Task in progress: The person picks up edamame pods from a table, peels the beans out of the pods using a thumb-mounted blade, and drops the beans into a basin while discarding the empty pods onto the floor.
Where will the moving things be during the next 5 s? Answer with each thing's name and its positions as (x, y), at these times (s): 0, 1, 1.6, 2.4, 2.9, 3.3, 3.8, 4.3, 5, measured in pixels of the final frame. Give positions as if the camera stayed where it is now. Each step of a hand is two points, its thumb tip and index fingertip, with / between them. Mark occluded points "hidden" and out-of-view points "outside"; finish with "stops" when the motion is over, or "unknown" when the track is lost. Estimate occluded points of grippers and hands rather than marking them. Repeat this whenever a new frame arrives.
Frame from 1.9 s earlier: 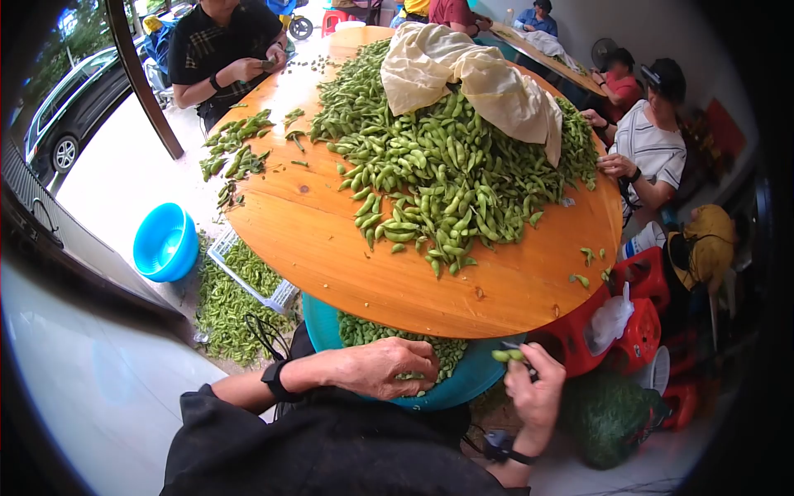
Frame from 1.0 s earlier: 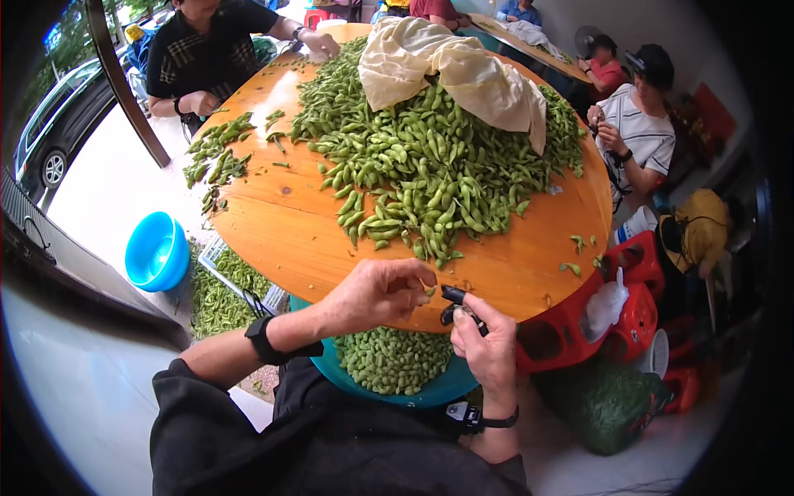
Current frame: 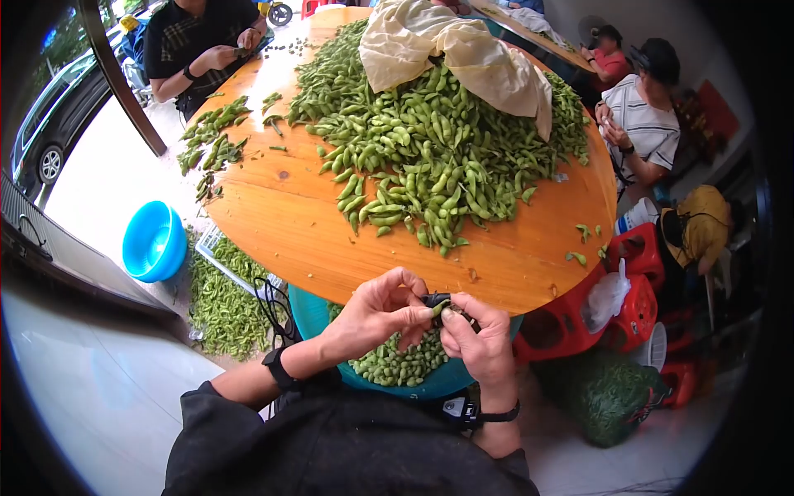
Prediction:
green edamame pod: (439, 308) (431, 319) (432, 315) (438, 325) (425, 325) (442, 324) (437, 331) (434, 334) (429, 326)
left hand: (429, 315)/(425, 304) (418, 334)/(429, 302) (424, 312)/(437, 306) (426, 332)/(437, 295) (420, 333)/(448, 311) (430, 326)/(433, 341) (431, 331)/(425, 343) (423, 331)/(419, 344) (425, 329)/(417, 339)
right hand: (444, 317)/(432, 309) (437, 333)/(437, 323) (441, 326)/(441, 314) (442, 331)/(444, 316) (439, 335)/(440, 322) (455, 327)/(455, 314) (443, 339)/(435, 320) (440, 339)/(433, 328) (439, 339)/(443, 328)

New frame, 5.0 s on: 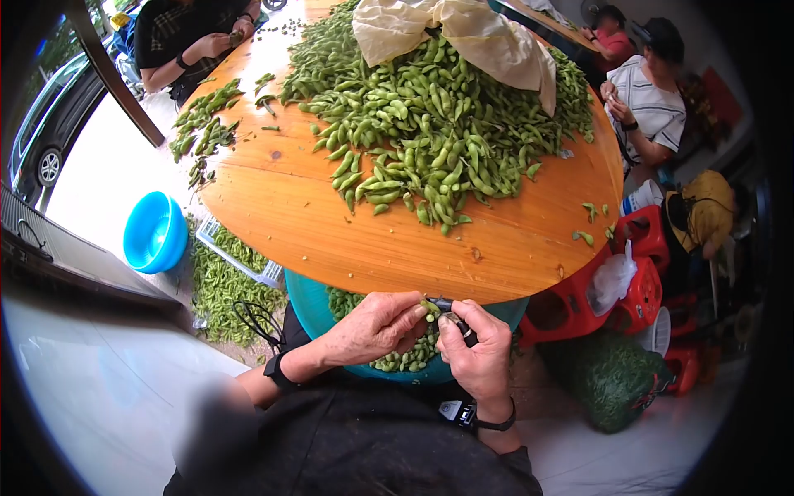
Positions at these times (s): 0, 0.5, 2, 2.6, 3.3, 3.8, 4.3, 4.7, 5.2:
green edamame pod: (431, 309) (435, 313) (427, 288) (428, 302) hidden hidden hidden hidden hidden
left hand: (426, 312)/(418, 323) (426, 326)/(434, 325) (421, 288)/(413, 286) (420, 289)/(410, 309) (377, 336)/(373, 332) (442, 247)/(450, 235) (437, 238)/(450, 225) (425, 235)/(438, 224) (433, 284)/(428, 281)
right hand: (441, 323)/(445, 311) (446, 321)/(447, 310) (438, 301)/(428, 274) (436, 308)/(428, 295) (450, 337)/(453, 323) (576, 309)/(583, 304) (559, 312)/(560, 300) (521, 309)/(520, 299) (451, 293)/(440, 271)

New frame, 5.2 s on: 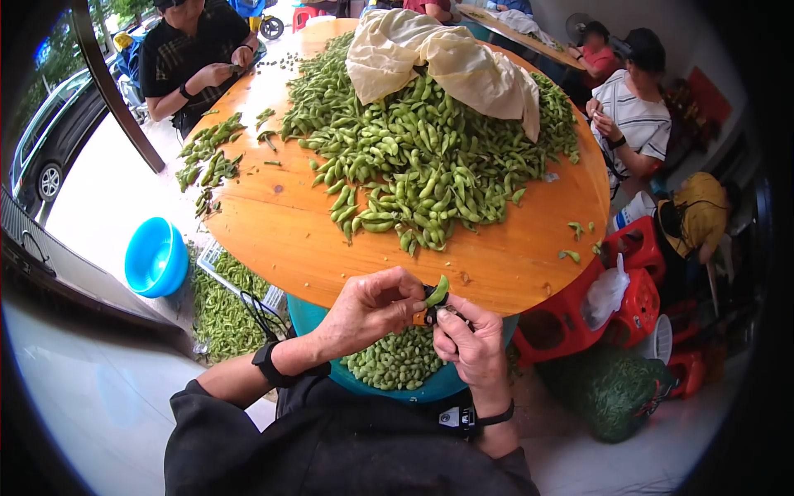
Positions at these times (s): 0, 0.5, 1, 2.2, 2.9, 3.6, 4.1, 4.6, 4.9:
green edamame pod: (438, 293) (436, 303) (436, 322) (416, 339) hidden hidden hidden hidden hidden
green edamame pod: hidden hidden hidden hidden hidden (423, 300) (424, 323) (421, 325) (416, 324)
left hand: (423, 305)/(418, 302) (419, 315)/(409, 307) (419, 327)/(418, 313) (402, 361)/(403, 351) (406, 252)/(408, 239) (410, 305)/(404, 311) (413, 322)/(411, 338) (410, 320)/(411, 339) (419, 333)/(414, 313)
right hand: (440, 312)/(429, 293) (438, 326)/(426, 311) (432, 334)/(430, 326) (427, 336)/(432, 321) (533, 338)/(539, 329) (431, 316)/(419, 294) (438, 335)/(428, 318) (431, 334)/(426, 327) (427, 334)/(430, 321)

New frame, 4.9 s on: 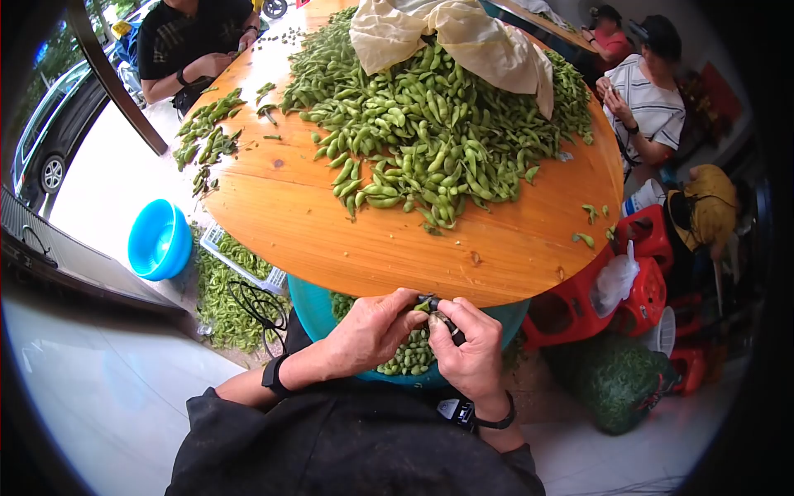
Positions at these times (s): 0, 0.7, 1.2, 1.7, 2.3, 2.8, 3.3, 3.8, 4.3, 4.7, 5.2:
green edamame pod: (423, 308) (564, 319) hidden hidden hidden hidden hidden hidden hidden hidden hidden
green edamame pod: hidden hidden hidden hidden (430, 263) (442, 264) (449, 279) (516, 291) hidden hidden hidden
left hand: (426, 317)/(421, 295) (402, 284)/(420, 275) (423, 220)/(429, 210) (430, 216)/(432, 214) (417, 264)/(414, 266) (431, 259)/(418, 264) (443, 276)/(429, 281) (418, 328)/(427, 311) (368, 201)/(367, 202) (375, 215)/(376, 205) (387, 218)/(387, 212)
right hand: (434, 319)/(438, 304) (574, 337)/(579, 323) (543, 325)/(549, 309) (491, 300)/(490, 279) (440, 276)/(433, 259) (449, 273)/(449, 258) (453, 284)/(455, 270) (525, 300)/(523, 290) (555, 333)/(559, 318) (491, 306)/(490, 293) (462, 295)/(459, 280)

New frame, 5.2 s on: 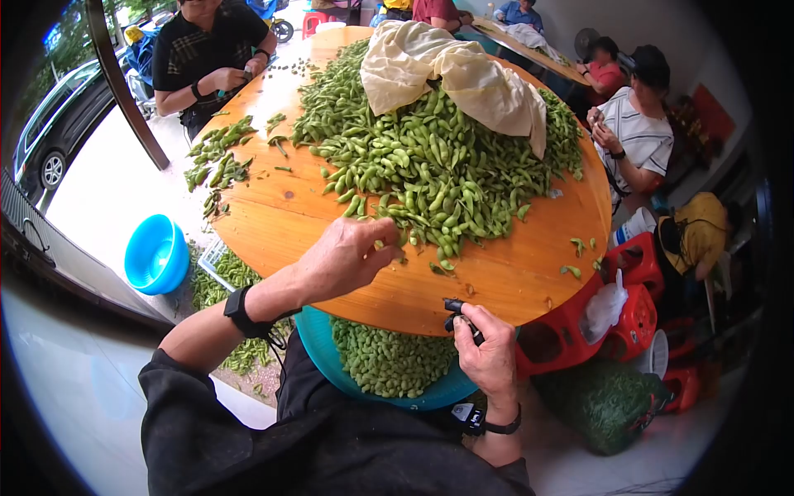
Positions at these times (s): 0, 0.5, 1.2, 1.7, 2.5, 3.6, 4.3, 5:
green edamame pod: (401, 255) (425, 327) (427, 339) (428, 337) (420, 341) hidden hidden hidden
green edamame pod: hidden (393, 249) (393, 249) (393, 249) (393, 249) (431, 297) (428, 332) (414, 344)
left hand: (393, 252)/(393, 247) (419, 333)/(410, 332) (430, 349)/(413, 348) (419, 331)/(427, 350) (411, 342)/(428, 334) (415, 309)/(412, 300) (412, 337)/(408, 325) (409, 355)/(418, 334)
right hand: (458, 323)/(455, 309) (435, 339)/(429, 323) (436, 342)/(434, 334) (438, 344)/(438, 330) (436, 347)/(437, 333) (447, 334)/(439, 320) (441, 336)/(427, 326) (423, 353)/(421, 341)

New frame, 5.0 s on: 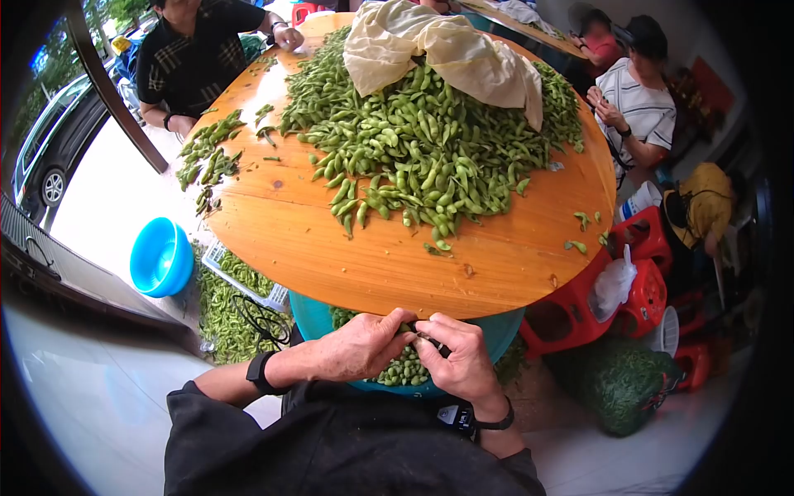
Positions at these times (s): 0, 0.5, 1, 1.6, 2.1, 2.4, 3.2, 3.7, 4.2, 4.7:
green edamame pod: (409, 330) (398, 318) (405, 312) hidden hidden hidden hidden hidden hidden hidden
green edamame pod: hidden hidden hidden hidden hidden (452, 280) (434, 319) (428, 321) (415, 313) (429, 315)
left hand: (406, 342)/(414, 319) (392, 323)/(419, 311) (411, 326)/(421, 323) (435, 239)/(442, 237) (432, 237)/(442, 233) (442, 286)/(440, 281) (418, 321)/(418, 325) (425, 317)/(416, 326) (411, 313)/(427, 317) (418, 321)/(419, 323)
right hand: (420, 340)/(417, 326) (409, 331)/(409, 316) (423, 322)/(424, 308) (574, 341)/(582, 326) (510, 310)/(510, 295) (459, 298)/(459, 281) (442, 322)/(432, 312) (432, 326)/(435, 311) (430, 326)/(430, 313) (439, 322)/(436, 312)

